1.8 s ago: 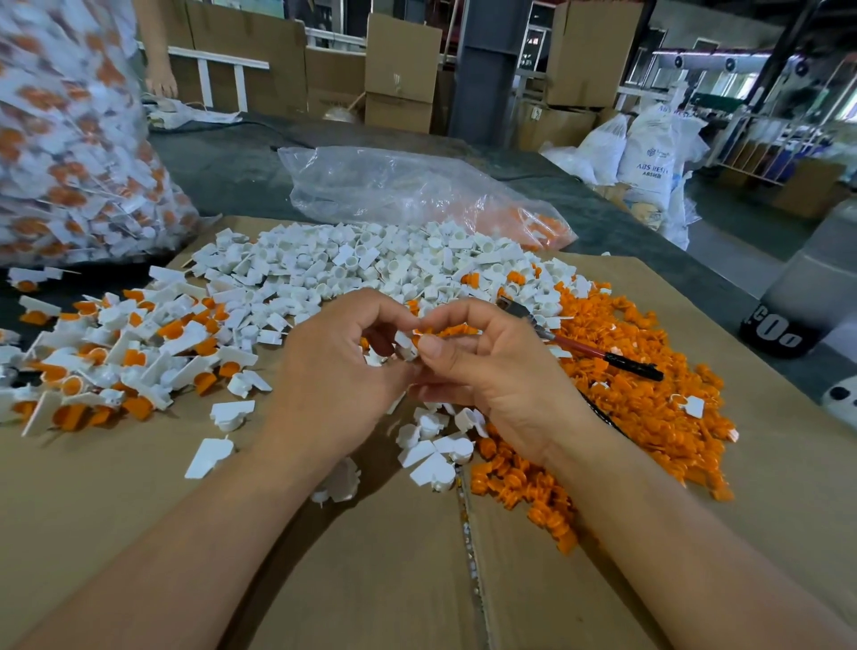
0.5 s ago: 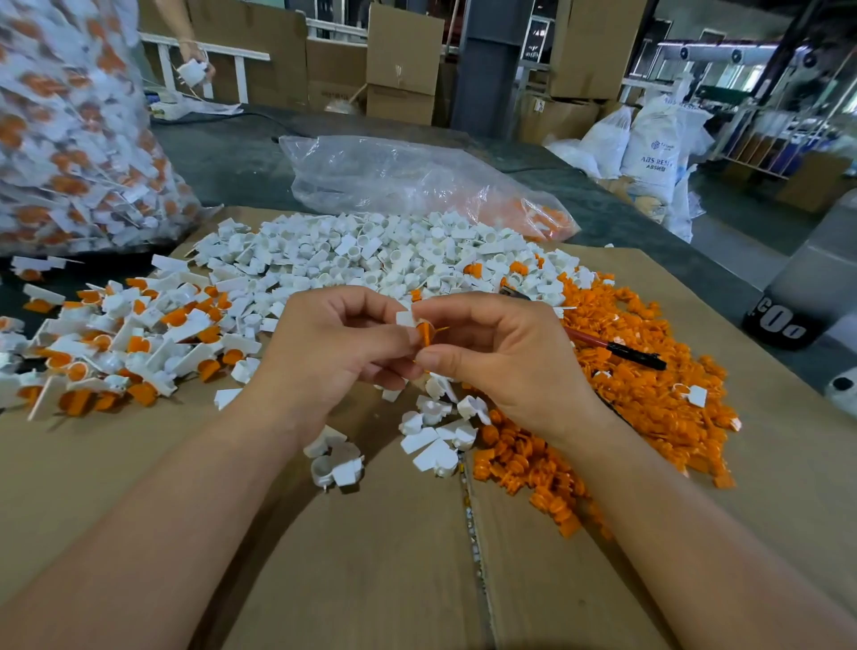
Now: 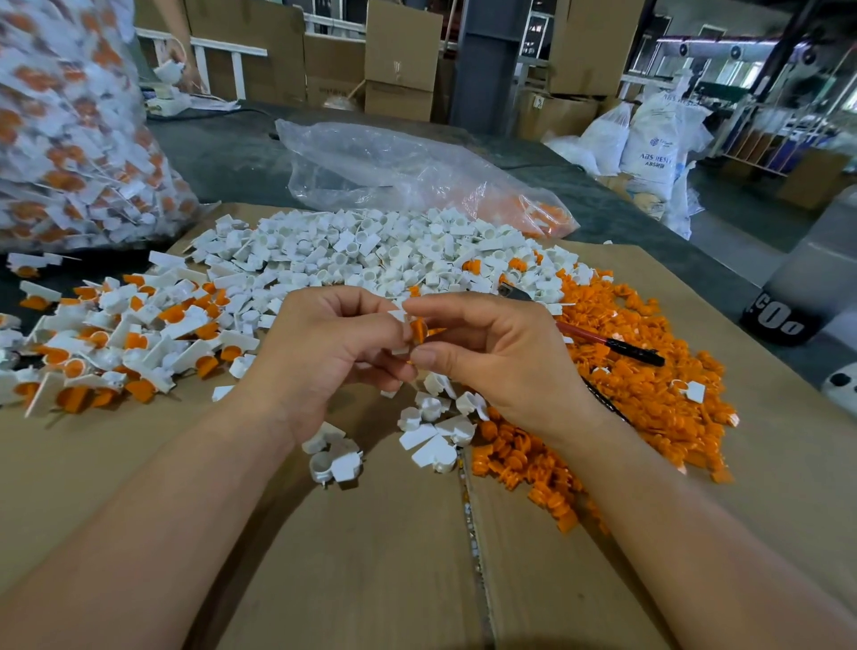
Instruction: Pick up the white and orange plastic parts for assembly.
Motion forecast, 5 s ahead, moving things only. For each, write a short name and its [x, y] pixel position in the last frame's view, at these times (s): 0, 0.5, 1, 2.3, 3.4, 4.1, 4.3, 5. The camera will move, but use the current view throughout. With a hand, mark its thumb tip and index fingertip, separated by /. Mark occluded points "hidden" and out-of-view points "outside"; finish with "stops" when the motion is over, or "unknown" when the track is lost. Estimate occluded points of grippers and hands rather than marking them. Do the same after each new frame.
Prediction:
left hand: [409, 342]/[407, 336] [425, 347]/[416, 335] [422, 345]/[412, 335] [419, 348]/[412, 336] [417, 349]/[410, 342] [420, 346]/[412, 339] [420, 345]/[415, 338] [412, 330]/[406, 318]
right hand: [409, 355]/[395, 306] [417, 353]/[409, 308] [415, 355]/[410, 309] [417, 349]/[408, 293] [413, 355]/[406, 314] [413, 354]/[409, 317] [415, 354]/[407, 314] [522, 350]/[558, 298]

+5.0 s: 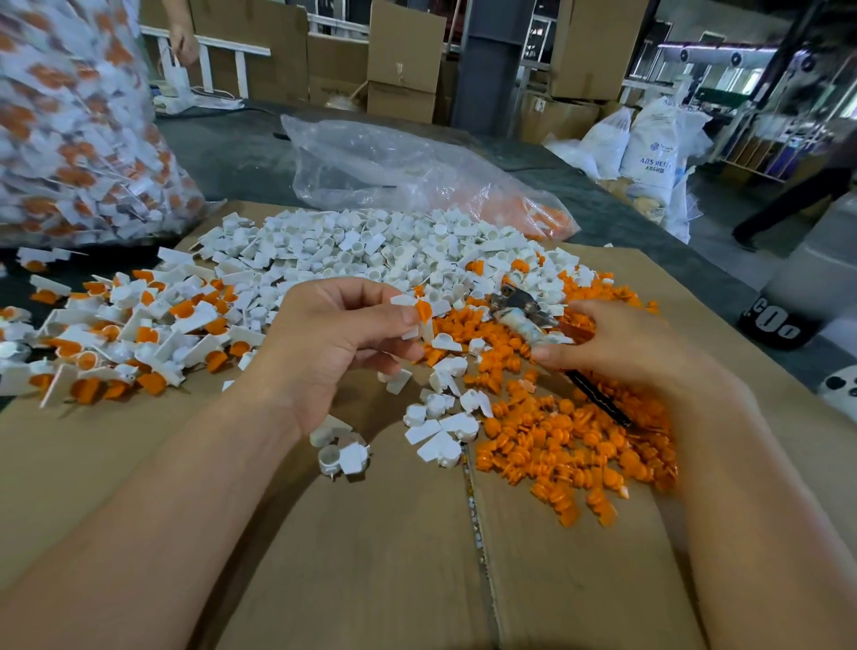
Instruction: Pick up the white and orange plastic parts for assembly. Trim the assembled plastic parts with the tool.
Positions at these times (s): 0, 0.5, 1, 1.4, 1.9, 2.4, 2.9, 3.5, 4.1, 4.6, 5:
pliers with red and black handles: [549, 336] [552, 338] [589, 336] [589, 336] [589, 336] [589, 336] [589, 336] [554, 340] [544, 271] [474, 317] [472, 321]
small white plastic part: [407, 306] [408, 308] [416, 319] [418, 322] [415, 327] [411, 326] [411, 321] [408, 318] [382, 278] [366, 266] [360, 263]
small orange plastic cap: [424, 310] [423, 316] [432, 327] [436, 330] [432, 336] [428, 336] [427, 329] [423, 325] [398, 279] [382, 262] [376, 257]
left hand: [421, 326]/[414, 315] [424, 325]/[414, 317] [426, 337]/[419, 332] [428, 341]/[425, 337] [428, 348]/[425, 346] [424, 349]/[421, 344] [420, 339]/[414, 333] [419, 332]/[413, 327] [398, 288]/[387, 282] [386, 270]/[377, 269] [378, 266]/[372, 265]
right hand: [525, 349]/[560, 299] [531, 373]/[563, 309] [424, 354]/[427, 289] [424, 346]/[420, 296] [425, 345]/[415, 316] [424, 344]/[412, 315] [480, 311]/[493, 255] [540, 382]/[559, 315] [531, 278]/[534, 256] [449, 324]/[456, 281] [448, 333]/[451, 302]

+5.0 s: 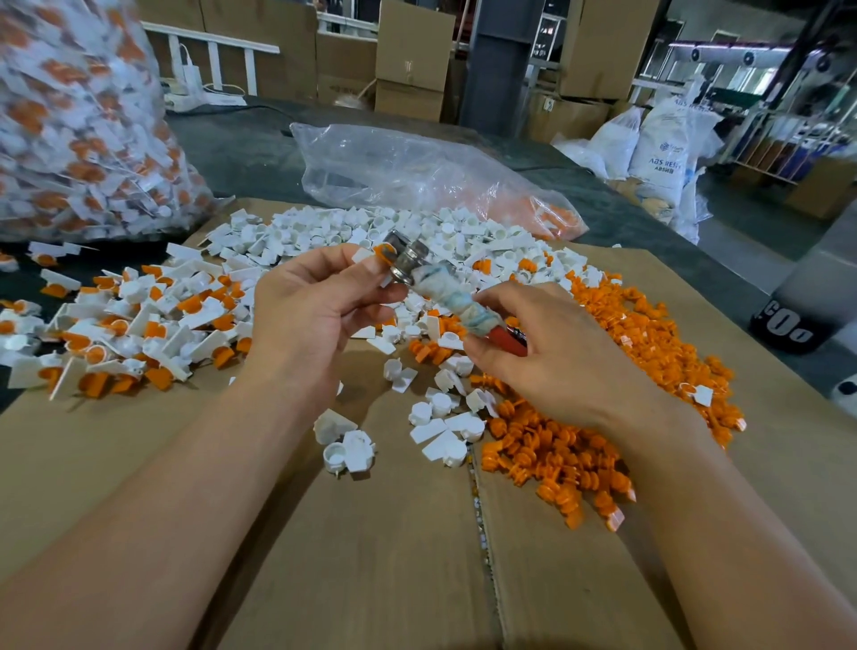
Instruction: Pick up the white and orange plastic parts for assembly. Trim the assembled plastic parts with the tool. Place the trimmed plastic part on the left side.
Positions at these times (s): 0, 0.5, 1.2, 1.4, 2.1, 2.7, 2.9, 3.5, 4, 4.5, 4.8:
pliers with red and black handles: [479, 319] [479, 324] [463, 331] [468, 332] [559, 305] [569, 330] [570, 331] [589, 337] stops
small white plastic part: [367, 259] [364, 262] [353, 268] [357, 268] [214, 231] hidden hidden hidden hidden hidden hidden
small orange plastic cap: [383, 253] [379, 257] [368, 262] [373, 263] [213, 220] hidden hidden hidden hidden hidden hidden
left hand: [385, 262]/[379, 262] [379, 265]/[377, 264] [367, 272]/[367, 271] [373, 272]/[370, 271] [221, 224]/[263, 238] [362, 293]/[370, 284] [389, 318]/[398, 318] [394, 324]/[400, 314] [415, 368]/[414, 348] [425, 375]/[427, 349] [433, 356]/[428, 346]
right hand: [455, 331]/[457, 300] [451, 341]/[447, 314] [436, 344]/[442, 336] [438, 343]/[441, 331] [530, 320]/[564, 275] [535, 344]/[577, 304] [529, 349]/[577, 309] [495, 311]/[499, 288] [468, 333]/[460, 316] [440, 348]/[430, 314] [454, 337]/[444, 326]

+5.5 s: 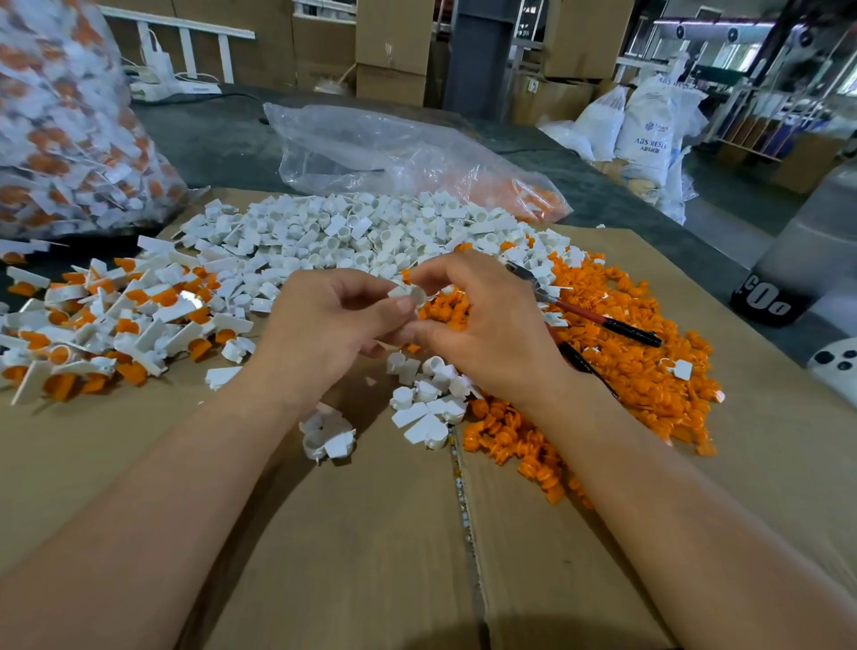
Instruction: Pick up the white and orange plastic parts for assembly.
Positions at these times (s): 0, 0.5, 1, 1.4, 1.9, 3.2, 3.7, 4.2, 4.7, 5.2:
small white plastic part: [406, 293] [366, 276] [375, 283] [377, 287] [389, 294] [397, 297] stops
small orange plastic cap: hidden hidden hidden hidden [426, 291] [412, 303] stops
left hand: [423, 301]/[419, 299] [371, 287]/[379, 271] [380, 297]/[385, 278] [382, 301]/[389, 270] [395, 302]/[389, 299] [404, 315]/[411, 299] [405, 312]/[412, 300] [407, 307]/[403, 300] [411, 316]/[402, 305] [420, 313]/[406, 304]
right hand: [393, 323]/[406, 278] [409, 338]/[377, 308] [397, 352]/[409, 341] [401, 349]/[395, 328] [428, 296]/[418, 263] [408, 310]/[402, 286] [406, 318]/[403, 287] [404, 321]/[393, 274] [405, 317]/[399, 261] [408, 325]/[406, 252]

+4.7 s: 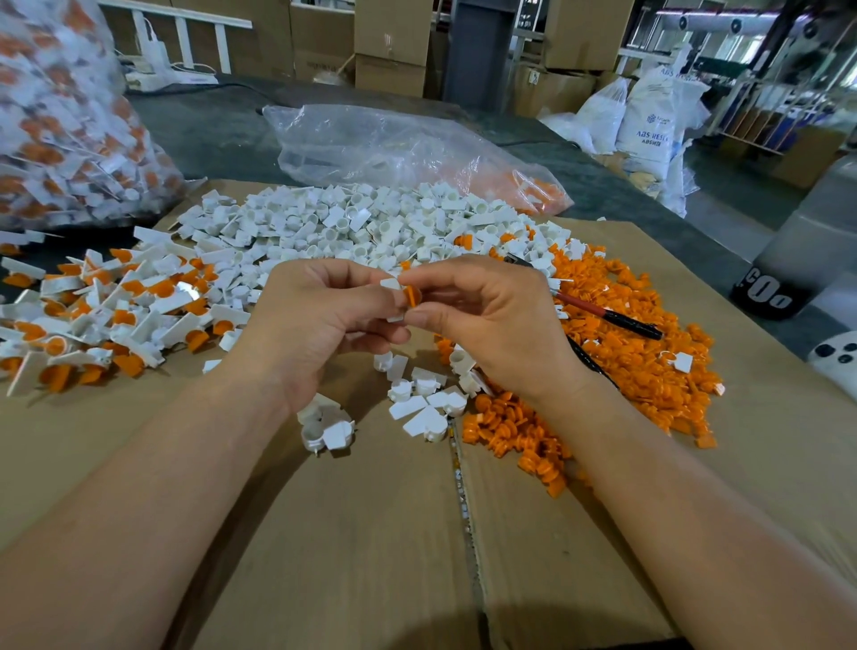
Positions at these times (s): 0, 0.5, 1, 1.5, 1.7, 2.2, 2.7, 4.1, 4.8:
right hand: [403, 309]/[397, 252] [407, 318]/[404, 243] [409, 322]/[401, 281] [407, 323]/[400, 283] [406, 324]/[396, 282] [405, 319]/[403, 261] [404, 322]/[399, 256] [404, 320]/[401, 299] [404, 321]/[401, 298]

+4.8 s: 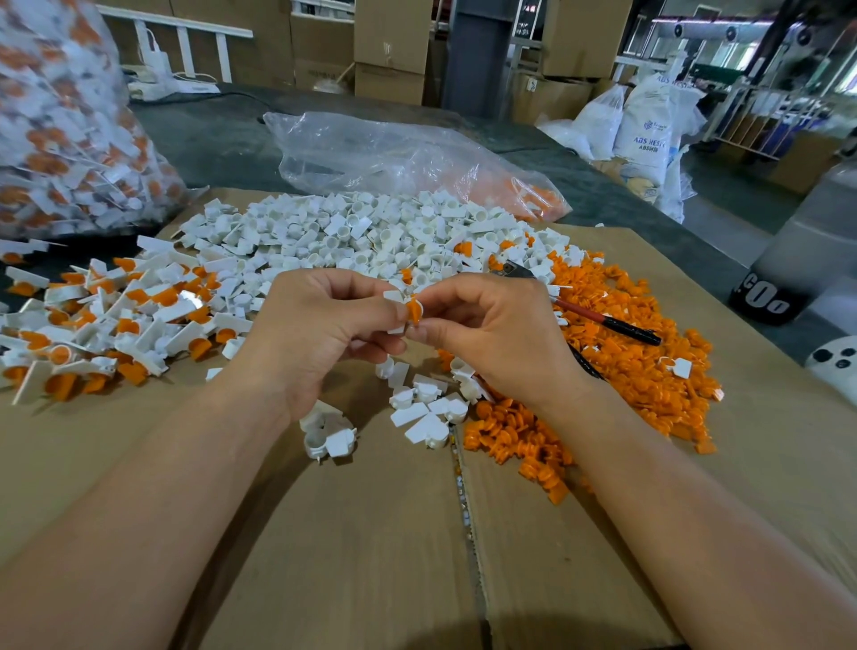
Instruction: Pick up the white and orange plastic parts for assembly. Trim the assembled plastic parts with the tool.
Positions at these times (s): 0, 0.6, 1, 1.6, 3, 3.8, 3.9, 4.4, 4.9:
pliers with red and black handles: [564, 312] [564, 312] [564, 312] [553, 314] [455, 307] [442, 315] [444, 315] [439, 316] [530, 285]
small white plastic part: [396, 300] [396, 301] [396, 301] [390, 296] [342, 249] [336, 264] [337, 265] [335, 264] [233, 231]
small orange plastic cap: [414, 310] [413, 310] [413, 311] [408, 304] [360, 247] [352, 259] [354, 261] [350, 262] [223, 224]
left hand: [408, 317]/[403, 307] [407, 321]/[404, 310] [409, 321]/[405, 310] [402, 312]/[398, 301] [361, 251]/[359, 245] [351, 273]/[351, 260] [351, 277]/[351, 262] [351, 281]/[348, 267] [234, 229]/[259, 243]
right hand: [405, 327]/[402, 305] [402, 323]/[397, 277] [402, 326]/[393, 281] [521, 349]/[558, 314] [433, 314]/[436, 289] [433, 330]/[433, 319] [436, 331]/[435, 318] [434, 330]/[434, 316] [497, 298]/[532, 266]

